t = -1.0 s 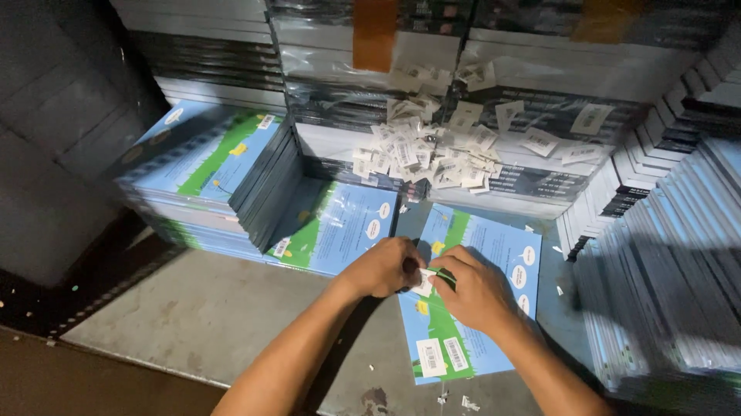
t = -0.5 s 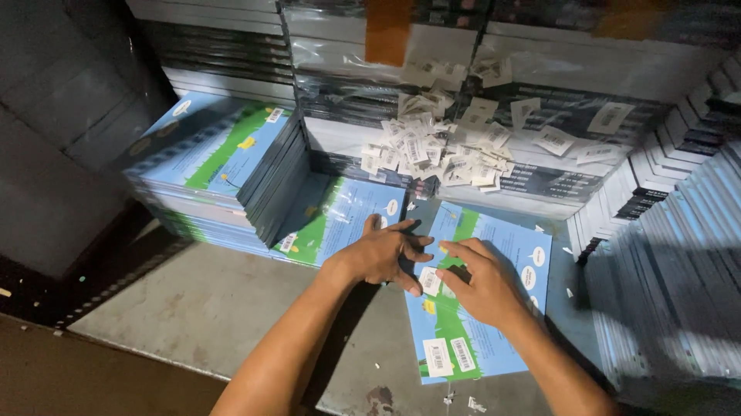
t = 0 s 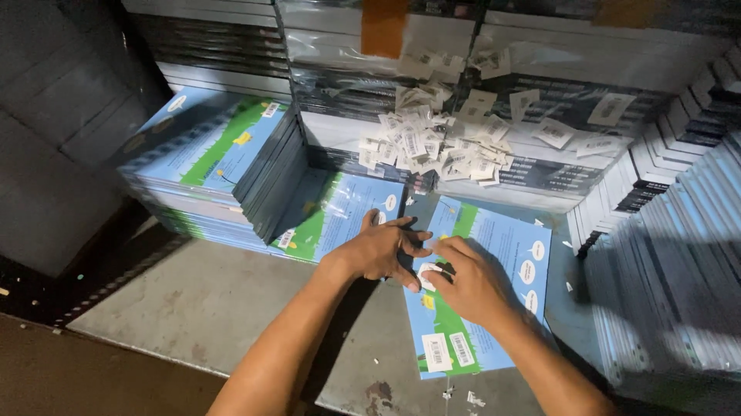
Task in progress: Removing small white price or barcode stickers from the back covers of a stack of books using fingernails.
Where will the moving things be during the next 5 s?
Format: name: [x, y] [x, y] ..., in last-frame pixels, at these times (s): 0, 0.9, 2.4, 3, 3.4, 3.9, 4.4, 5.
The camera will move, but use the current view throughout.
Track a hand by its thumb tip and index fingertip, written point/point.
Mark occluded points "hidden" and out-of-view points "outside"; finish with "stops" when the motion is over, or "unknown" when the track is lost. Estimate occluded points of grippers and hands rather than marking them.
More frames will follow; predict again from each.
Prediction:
right hand: [427, 272]/[431, 261] [438, 267]/[432, 242] [439, 279]/[443, 279] [440, 277]/[443, 278] stops

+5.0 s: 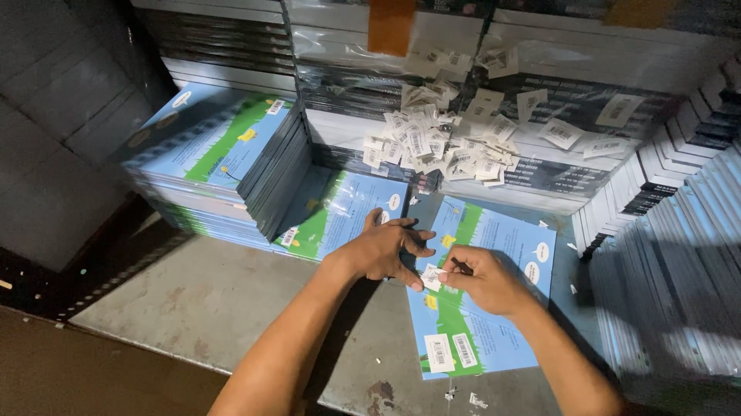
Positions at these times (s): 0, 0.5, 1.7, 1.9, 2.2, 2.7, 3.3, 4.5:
small white barcode sticker: [433, 277] [433, 278] [432, 279] [430, 279] [430, 282] [431, 280] [431, 280] [474, 238]
right hand: [441, 281]/[441, 275] [441, 281]/[441, 276] [445, 273]/[444, 247] [431, 277]/[426, 270] [434, 276]/[427, 279] [435, 277]/[427, 278] [432, 279]/[426, 276] [480, 238]/[483, 248]

